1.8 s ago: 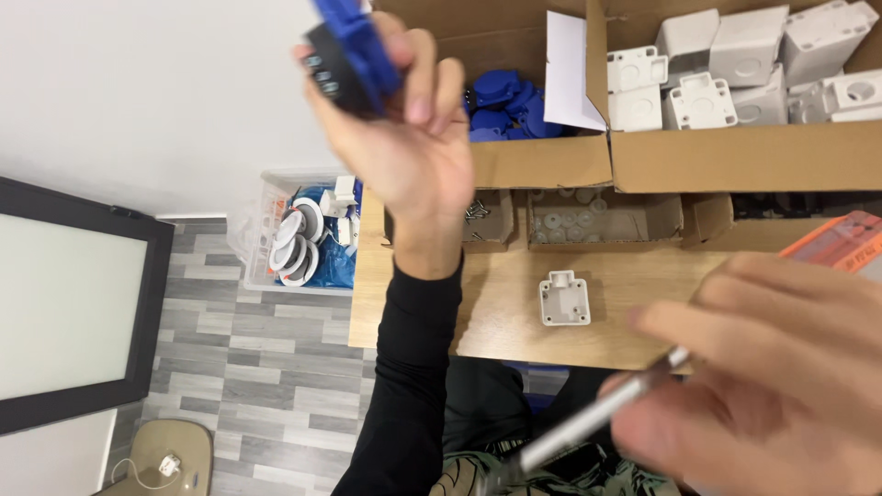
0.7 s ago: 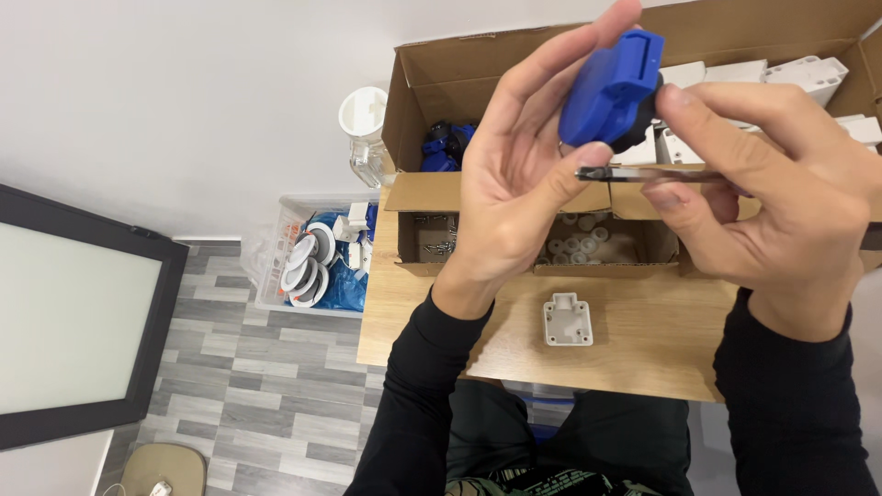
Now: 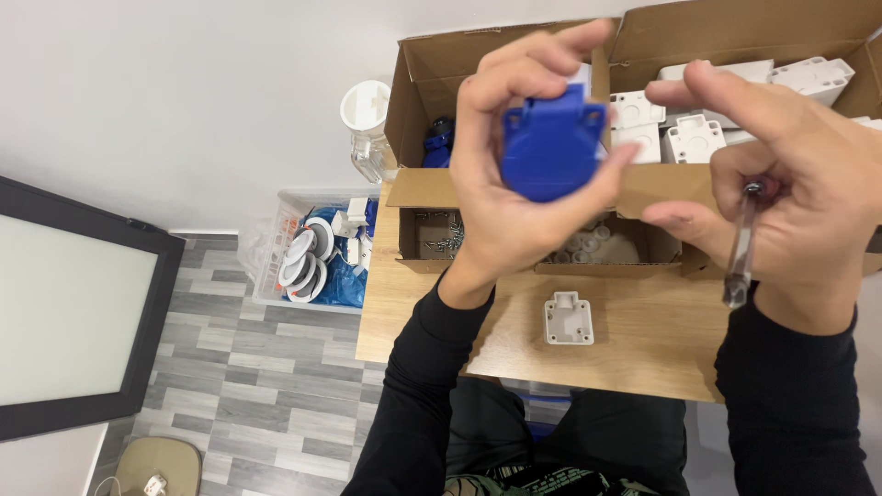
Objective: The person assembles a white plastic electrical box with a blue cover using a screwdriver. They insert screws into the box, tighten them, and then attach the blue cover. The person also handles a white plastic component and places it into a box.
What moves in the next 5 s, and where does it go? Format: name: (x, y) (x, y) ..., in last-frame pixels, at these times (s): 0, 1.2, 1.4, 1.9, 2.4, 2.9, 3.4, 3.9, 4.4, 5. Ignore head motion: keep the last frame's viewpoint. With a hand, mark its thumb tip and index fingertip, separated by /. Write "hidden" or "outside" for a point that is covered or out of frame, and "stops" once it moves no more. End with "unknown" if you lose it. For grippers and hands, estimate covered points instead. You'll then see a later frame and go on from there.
blue socket with hinged cover and black back: (553, 143) (622, 120) (616, 125) (607, 143) (609, 148) (591, 151) (589, 151) (591, 159) (598, 145) (590, 135)
orange-handled screwdriver: (754, 200) (704, 197) (707, 190) (723, 194) (750, 164) (694, 204) (686, 193) (726, 200) (695, 195) (749, 200)
left hand: (637, 154)/(573, 88) (589, 125)/(646, 44) (582, 127)/(644, 41) (551, 95)/(646, 85) (534, 93)/(650, 122) (543, 94)/(640, 96) (550, 111)/(640, 86) (542, 103)/(643, 118) (563, 132)/(641, 70) (619, 185)/(617, 79)
right hand: (646, 206)/(704, 70) (607, 170)/(664, 104) (602, 168)/(656, 108) (627, 199)/(657, 116) (764, 126)/(660, 128) (590, 214)/(634, 121) (567, 195)/(638, 127) (661, 220)/(664, 129) (583, 190)/(661, 120) (678, 178)/(702, 77)

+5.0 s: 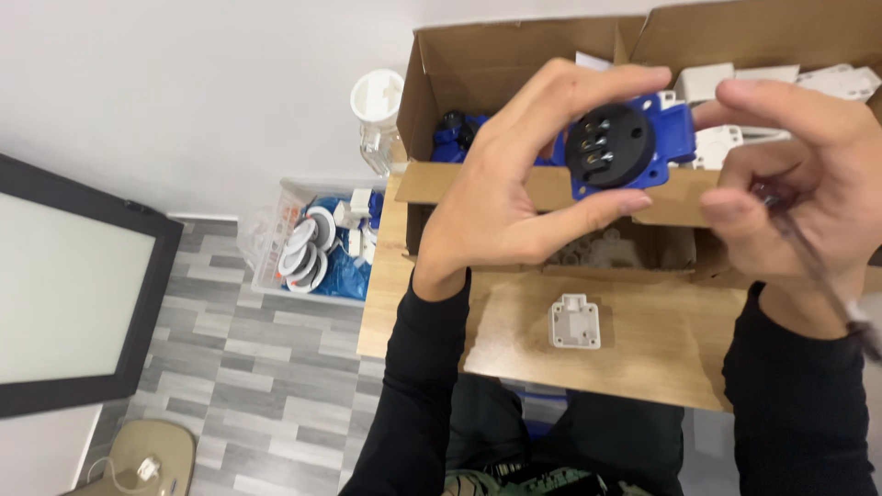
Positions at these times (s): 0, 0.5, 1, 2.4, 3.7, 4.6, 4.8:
blue socket with hinged cover and black back: (624, 143) (643, 150) (634, 164) (647, 148) (501, 85) hidden hidden
orange-handled screwdriver: (783, 218) (779, 215) (766, 220) (785, 214) (618, 318) (712, 291) (749, 275)
open white plastic electrical box: (575, 322) (575, 322) (575, 322) (575, 322) (560, 322) (614, 253) (654, 219)
left hand: (651, 197)/(658, 86) (664, 233)/(669, 90) (663, 212)/(667, 116) (652, 169)/(675, 92) (519, 78)/(513, 77) (617, 158)/(616, 104) (655, 188)/(685, 140)
right hand: (709, 191)/(740, 86) (691, 159)/(714, 116) (698, 170)/(713, 90) (695, 150)/(715, 112) (577, 372)/(552, 302) (621, 298)/(622, 219) (645, 253)/(666, 177)

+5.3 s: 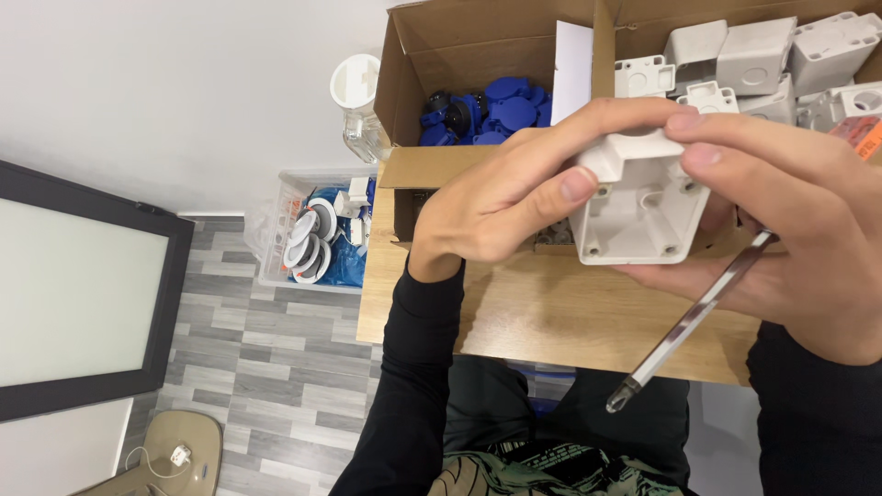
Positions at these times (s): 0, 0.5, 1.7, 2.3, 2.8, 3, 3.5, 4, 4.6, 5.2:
orange-handled screwdriver: (758, 244) (760, 248) (712, 249) (700, 243) (698, 247) stops
open white plastic electrical box: (638, 200) (633, 198) (609, 181) (614, 178) (628, 178) (657, 174) (685, 182) (676, 177) (692, 179) (705, 184)
left hand: (590, 177)/(677, 108) (580, 201)/(664, 100) (590, 240)/(619, 133) (588, 236)/(615, 128) (600, 237)/(610, 129) (615, 233)/(633, 132) (618, 244)/(635, 149) (618, 236)/(632, 143) (619, 233)/(637, 143) (621, 233)/(640, 145)
right hand: (617, 258)/(701, 160) (623, 255)/(711, 171) (643, 180)/(670, 152) (648, 168)/(660, 141) (629, 179)/(656, 133) (602, 209)/(663, 131) (586, 210)/(667, 148) (595, 210)/(655, 138) (594, 195)/(656, 138) (604, 194)/(653, 140)

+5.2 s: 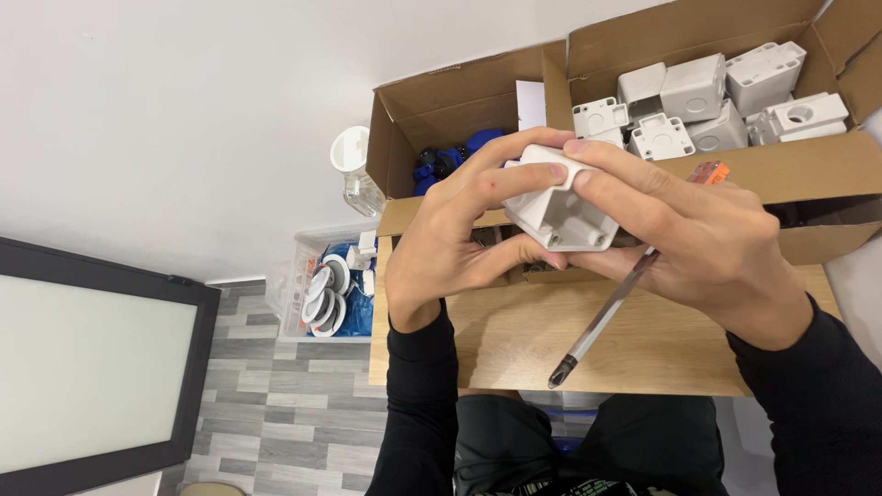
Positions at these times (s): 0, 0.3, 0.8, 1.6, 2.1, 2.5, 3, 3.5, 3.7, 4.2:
orange-handled screwdriver: (645, 260) (647, 260) (650, 271) (766, 242) (725, 284) (673, 274) (668, 276) (662, 272) stops
open white plastic electrical box: (562, 200) (564, 199) (561, 206) (530, 211) (542, 205) (562, 222) (570, 224) (562, 224) stops
left hand: (568, 250)/(560, 177) (565, 247)/(563, 176) (555, 259)/(549, 184) (535, 259)/(491, 200) (541, 258)/(499, 204) (562, 272)/(537, 208) (567, 276)/(551, 204) (563, 272)/(548, 199) stops
right hand: (558, 219)/(584, 171) (555, 218)/(584, 175) (554, 243)/(622, 210) (696, 217)/(660, 204) (624, 261)/(637, 188) (590, 254)/(606, 163) (589, 259)/(572, 165) (597, 255)/(571, 167) (605, 251)/(571, 168) (587, 252)/(566, 169)

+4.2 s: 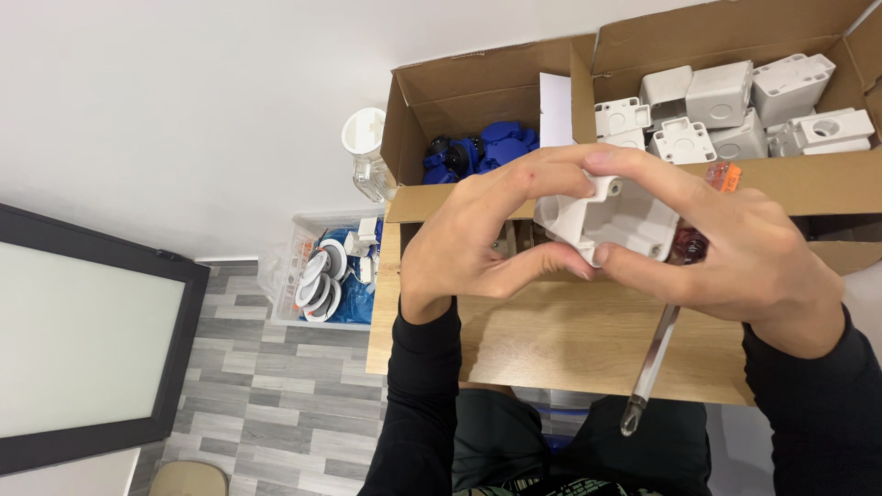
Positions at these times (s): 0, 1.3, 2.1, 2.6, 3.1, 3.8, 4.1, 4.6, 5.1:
orange-handled screwdriver: (682, 278) (697, 232) (818, 106) (785, 160) (718, 214) (653, 226) (563, 319) (511, 331) (528, 326)
open white plastic electrical box: (608, 222) (655, 148) (758, 124) (757, 125) (757, 125) (757, 125) (757, 125) hidden hidden
left hand: (593, 267)/(589, 197) (594, 219)/(571, 158) (584, 217)/(552, 188) (634, 297)/(607, 257) (625, 220)/(641, 217) (551, 225)/(529, 207) (384, 198)/(369, 176) (364, 254)/(331, 251) (433, 281)/(403, 264)
right hand: (610, 254)/(596, 168) (629, 189)/(642, 150) (756, 90)/(781, 82) (705, 157)/(723, 132) (668, 204)/(669, 190) (620, 252)/(598, 220) (577, 328)/(509, 313) (484, 352)/(457, 334) (506, 329)/(465, 330)

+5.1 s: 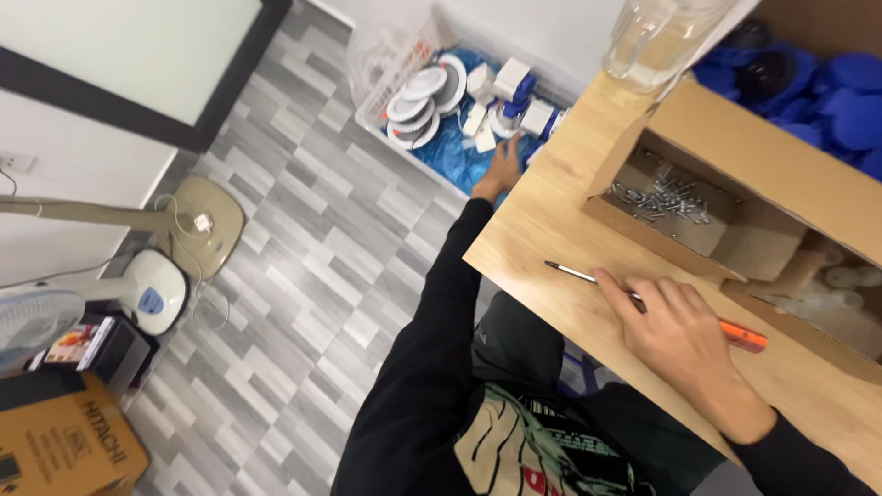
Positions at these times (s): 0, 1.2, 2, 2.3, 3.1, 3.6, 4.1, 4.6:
orange-handled screwdriver: (655, 303) (667, 282) (655, 283) stops
assembled white box with blue cover: hidden (467, 155) (678, 387) (717, 388) (747, 389) (737, 392) (739, 385) (736, 384)
left hand: (540, 169)/(519, 129) (471, 170)/(457, 133) (678, 427)/(711, 396) (737, 413)/(774, 401) (748, 394)/(796, 397) (763, 425)/(783, 409) (774, 421)/(775, 396) (753, 387)/(782, 420)
right hand: (642, 300)/(599, 273) (645, 304)/(647, 283) (658, 401)/(730, 380) (689, 403)/(761, 383) (711, 383)/(766, 370) (712, 390)/(764, 368) (697, 379)/(759, 370) (703, 380)/(759, 369)

